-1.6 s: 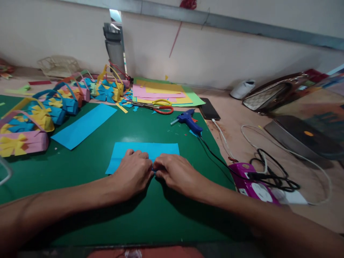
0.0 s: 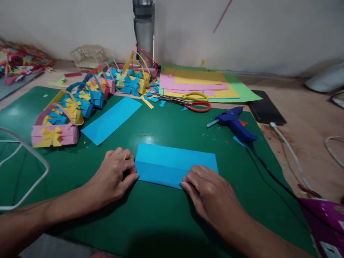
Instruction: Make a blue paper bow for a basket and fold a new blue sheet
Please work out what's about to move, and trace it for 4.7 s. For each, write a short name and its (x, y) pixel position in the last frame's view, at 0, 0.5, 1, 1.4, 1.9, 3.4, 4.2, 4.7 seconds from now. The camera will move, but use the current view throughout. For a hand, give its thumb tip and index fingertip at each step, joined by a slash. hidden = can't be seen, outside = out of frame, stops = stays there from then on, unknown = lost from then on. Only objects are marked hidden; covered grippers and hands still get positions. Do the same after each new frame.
left hand: (137, 170)/(131, 178) (137, 171)/(132, 179) (135, 170)/(150, 162) (149, 181)/(176, 185) (143, 184)/(166, 182) (174, 226)/(184, 191) (136, 196)/(142, 182) (124, 188)/(130, 181)
right hand: (185, 178)/(189, 189) (185, 180)/(188, 191) (184, 180)/(188, 190) (183, 180)/(187, 189) (184, 180)/(186, 189) (211, 206)/(192, 190) stops

